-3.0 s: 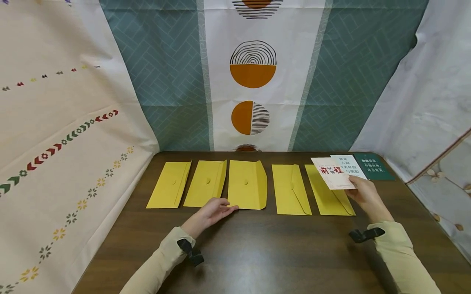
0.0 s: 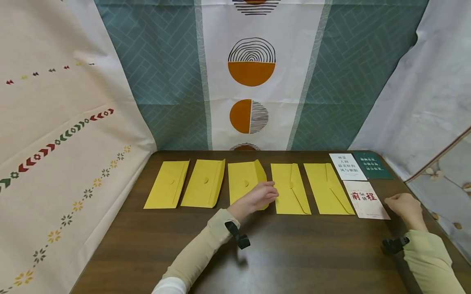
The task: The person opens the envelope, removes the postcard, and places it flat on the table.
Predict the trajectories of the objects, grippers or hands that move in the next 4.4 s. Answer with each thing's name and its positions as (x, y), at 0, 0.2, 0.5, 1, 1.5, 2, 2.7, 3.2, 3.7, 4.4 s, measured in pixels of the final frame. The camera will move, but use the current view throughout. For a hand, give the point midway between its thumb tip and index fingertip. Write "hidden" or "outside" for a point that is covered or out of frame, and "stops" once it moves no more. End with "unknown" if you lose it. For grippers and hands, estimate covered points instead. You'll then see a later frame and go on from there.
yellow envelope: (290, 189) (290, 189) (290, 189) (290, 189) (290, 189) (290, 189) (291, 189) (290, 189) (294, 184) (285, 181)
left hand: (274, 188) (273, 189) (271, 194) (270, 198) (273, 198) (274, 196) (274, 195) (276, 197) (276, 198) (277, 189)

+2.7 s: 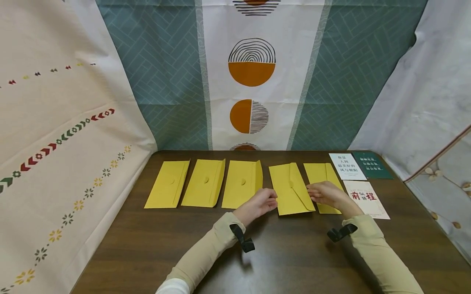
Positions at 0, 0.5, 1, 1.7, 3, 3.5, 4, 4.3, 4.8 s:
yellow envelope: (291, 189) (290, 189) (294, 183) (285, 180) (278, 179) (278, 178) (280, 178) stops
left hand: (274, 194) (276, 197) (276, 197) (277, 189) (269, 186) stops
right hand: (305, 188) (303, 191) (308, 188) (297, 186) (292, 182) (298, 178) (303, 175) (301, 178) (294, 179)

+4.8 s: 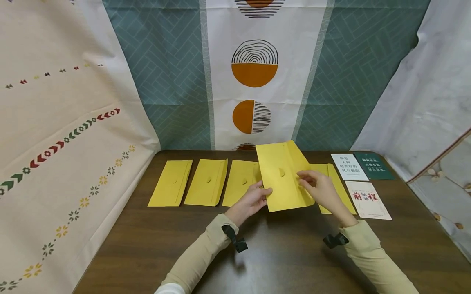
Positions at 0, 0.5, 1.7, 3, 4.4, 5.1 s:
dark green postcard with white text: hidden hidden (300, 178) (304, 172) (314, 168) (325, 162)
right hand: (296, 178) (293, 183) (297, 183) (309, 179) (333, 171) (346, 169)

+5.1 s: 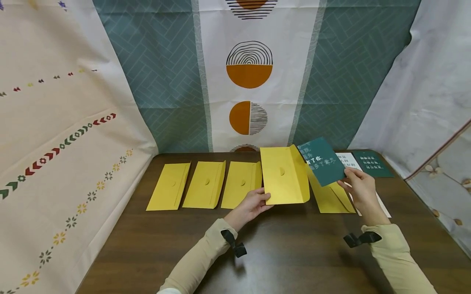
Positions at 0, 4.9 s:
yellow envelope: (284, 175) (287, 188)
dark green postcard with white text: (322, 161) (395, 197)
left hand: (270, 191) (278, 201)
right hand: (343, 168) (413, 183)

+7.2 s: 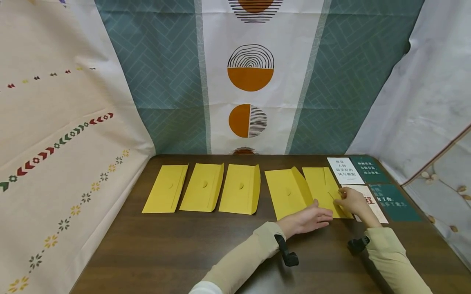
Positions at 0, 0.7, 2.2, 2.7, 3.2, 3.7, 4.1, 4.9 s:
yellow envelope: (326, 192) (323, 191) (316, 186) (302, 184) (294, 184) (293, 184) (289, 184) (286, 181)
left hand: (323, 208) (313, 206) (313, 194) (301, 190) (291, 190) (286, 191) (281, 189) (273, 188)
right hand: (337, 197) (332, 202) (327, 188) (314, 188) (306, 188) (304, 188) (309, 180) (296, 187)

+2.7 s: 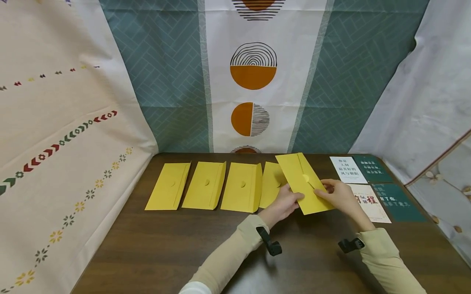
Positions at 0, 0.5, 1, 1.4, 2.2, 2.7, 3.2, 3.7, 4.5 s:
yellow envelope: (304, 183) (296, 183) (295, 183) (291, 182) (288, 179) (291, 177) (295, 171) (296, 173) (291, 173)
left hand: (303, 189) (292, 188) (288, 190) (283, 188) (275, 187) (279, 188) (286, 197) stops
right hand: (316, 186) (308, 187) (306, 186) (311, 179) (298, 186) (295, 187) (302, 179) (316, 178) (321, 177)

